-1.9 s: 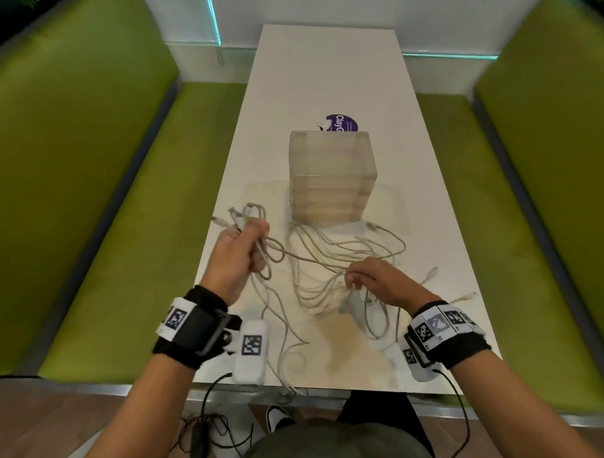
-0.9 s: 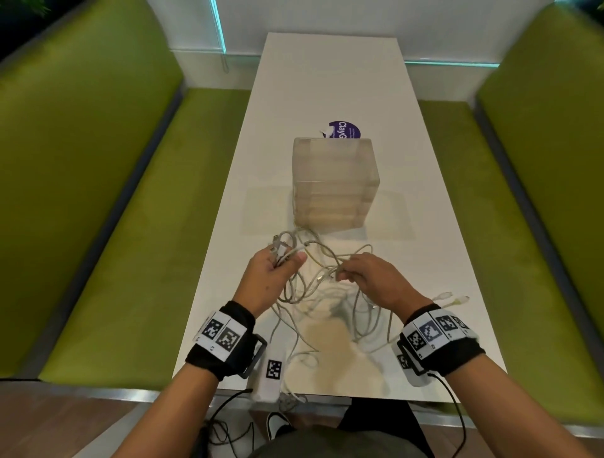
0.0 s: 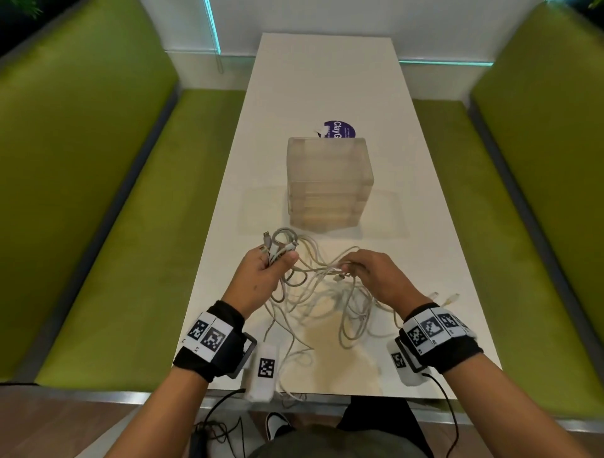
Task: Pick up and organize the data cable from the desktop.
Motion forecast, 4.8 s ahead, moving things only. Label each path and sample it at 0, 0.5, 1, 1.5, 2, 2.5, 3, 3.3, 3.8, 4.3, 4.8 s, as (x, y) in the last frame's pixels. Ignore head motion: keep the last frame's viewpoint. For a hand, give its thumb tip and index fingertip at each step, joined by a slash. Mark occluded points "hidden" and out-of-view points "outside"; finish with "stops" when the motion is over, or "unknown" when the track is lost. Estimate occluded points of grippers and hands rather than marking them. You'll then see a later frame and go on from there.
bunch of white and beige data cables: (302, 276) (321, 274) (309, 273) (306, 283) (313, 287) (293, 294) (295, 296) (297, 297) (308, 295) (309, 298) (310, 292)
left hand: (295, 250)/(282, 270) (333, 266)/(333, 260) (321, 264)/(312, 279) (308, 257)/(294, 272) (309, 257)/(303, 248) (274, 241)/(282, 249) (281, 245)/(291, 255) (286, 247)/(295, 258) (288, 249)/(299, 265) (293, 251)/(308, 266) (306, 262)/(320, 266)
right hand: (346, 267)/(338, 269) (334, 267)/(332, 267) (328, 268)/(330, 265) (337, 262)/(329, 253) (317, 277)/(313, 252) (306, 372)/(306, 363) (317, 410)/(307, 376) (310, 347)/(307, 341) (344, 321)/(340, 322) (423, 315)/(427, 317) (341, 271)/(346, 257)

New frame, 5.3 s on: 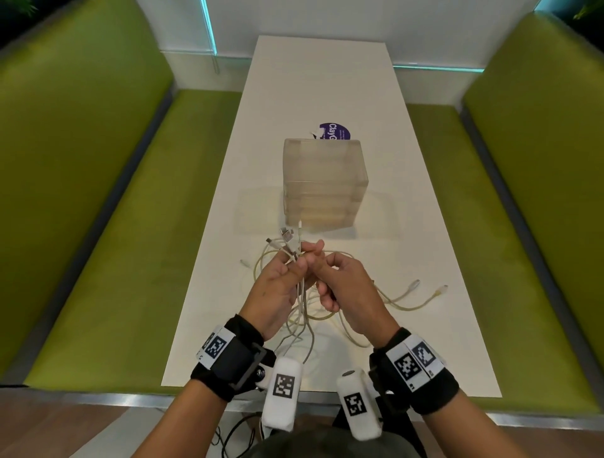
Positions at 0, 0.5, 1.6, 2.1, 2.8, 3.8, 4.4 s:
bunch of white and beige data cables: (302, 283) (262, 279) (249, 274) (295, 281) (243, 271) (282, 274) (296, 271)
left hand: (306, 258)/(316, 248) (218, 210)/(226, 212) (218, 226)/(228, 219) (301, 263)/(296, 264) (225, 232)/(225, 241) (277, 259)/(271, 268) (295, 260)/(285, 274)
right hand: (308, 254)/(312, 269) (316, 289)/(318, 305) (321, 279)/(319, 289) (299, 263)/(293, 268) (317, 273)/(309, 274) (317, 270)/(305, 261) (312, 259)/(314, 263)

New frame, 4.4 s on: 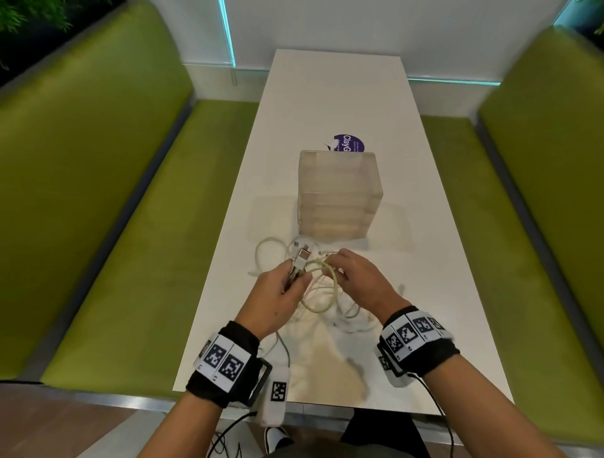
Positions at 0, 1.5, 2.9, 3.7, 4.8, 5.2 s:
bunch of white and beige data cables: (310, 281) (289, 332) (247, 326) (247, 320) (311, 298) (292, 302)
left hand: (309, 271)/(299, 285) (290, 309)/(290, 303) (237, 273)/(246, 285) (243, 266)/(252, 279) (315, 286)/(327, 283) (285, 274)/(299, 276)
right hand: (326, 270)/(327, 274) (302, 340)/(303, 335) (302, 402)/(302, 395) (307, 395)/(299, 382) (325, 287)/(333, 278) (312, 321)/(317, 325)

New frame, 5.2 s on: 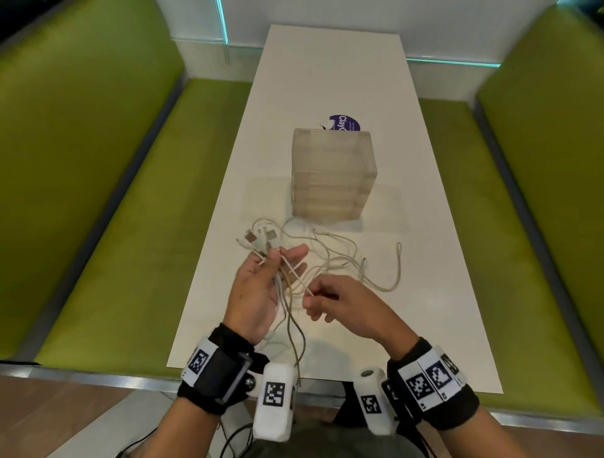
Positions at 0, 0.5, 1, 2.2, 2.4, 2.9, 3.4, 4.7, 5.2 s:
bunch of white and beige data cables: (283, 279) (265, 281) (263, 279) (254, 289) (256, 292) (275, 289) (264, 289) (276, 280) (284, 281)
left hand: (277, 251)/(290, 253) (253, 249)/(271, 252) (262, 247)/(256, 263) (251, 250)/(257, 260) (259, 258)/(260, 273) (293, 285)/(287, 299) (268, 267)/(267, 279) (273, 259)/(278, 271) (281, 256)/(289, 267)
right hand: (303, 297)/(308, 301) (302, 260)/(300, 271) (311, 270)/(312, 276) (303, 354)/(303, 360) (306, 372)/(302, 355) (297, 305)/(293, 298) (340, 301)/(341, 301) (379, 275)/(384, 276) (381, 249)/(382, 247)

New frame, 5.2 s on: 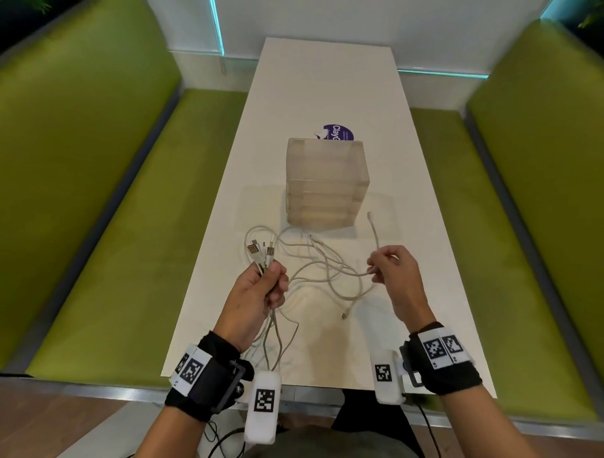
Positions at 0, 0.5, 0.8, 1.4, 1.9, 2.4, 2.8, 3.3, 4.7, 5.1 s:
bunch of white and beige data cables: (278, 288) (267, 290) (262, 288) (227, 296) (265, 274) (198, 280) (263, 278) (190, 268) (217, 261) (283, 294)
left hand: (275, 264)/(283, 274) (261, 259)/(279, 254) (259, 259)/(278, 262) (203, 251)/(221, 255) (286, 271)/(284, 264) (159, 234)/(176, 244) (275, 260)/(278, 262) (170, 228)/(173, 244) (221, 240)/(226, 254) (297, 305)/(290, 312)
right hand: (373, 256)/(375, 254) (281, 299)/(281, 298) (275, 295)/(276, 298) (302, 263)/(300, 283) (276, 267)/(270, 278) (314, 261)/(309, 274) (283, 258)/(280, 271) (312, 261)/(307, 271) (327, 228)/(320, 220) (291, 274)/(284, 221)

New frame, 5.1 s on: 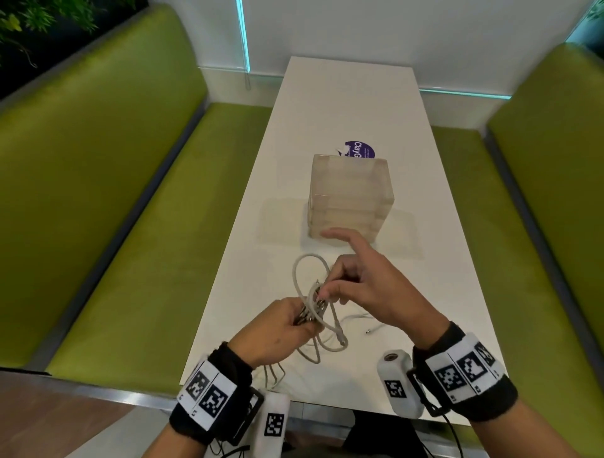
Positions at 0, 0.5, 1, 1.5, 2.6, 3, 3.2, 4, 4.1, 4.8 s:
bunch of white and beige data cables: (311, 310) (296, 310) (258, 325) (253, 308) (294, 303) (297, 303) (286, 306) (299, 306) (298, 303) (294, 305)
left hand: (322, 321)/(316, 329) (314, 321)/(313, 303) (284, 303)/(276, 263) (268, 275)/(273, 252) (306, 276)/(313, 274) (311, 279)/(320, 281) (291, 272)/(295, 277) (319, 286)/(314, 283) (317, 284)/(317, 283) (311, 294)/(316, 292)
right hand: (320, 290)/(315, 238) (332, 309)/(328, 309) (325, 346)/(324, 344) (304, 402)/(301, 397) (329, 279)/(317, 264) (315, 286)/(334, 262) (304, 318)/(308, 316) (318, 286)/(316, 301) (314, 283)/(315, 299) (317, 297)/(318, 315)

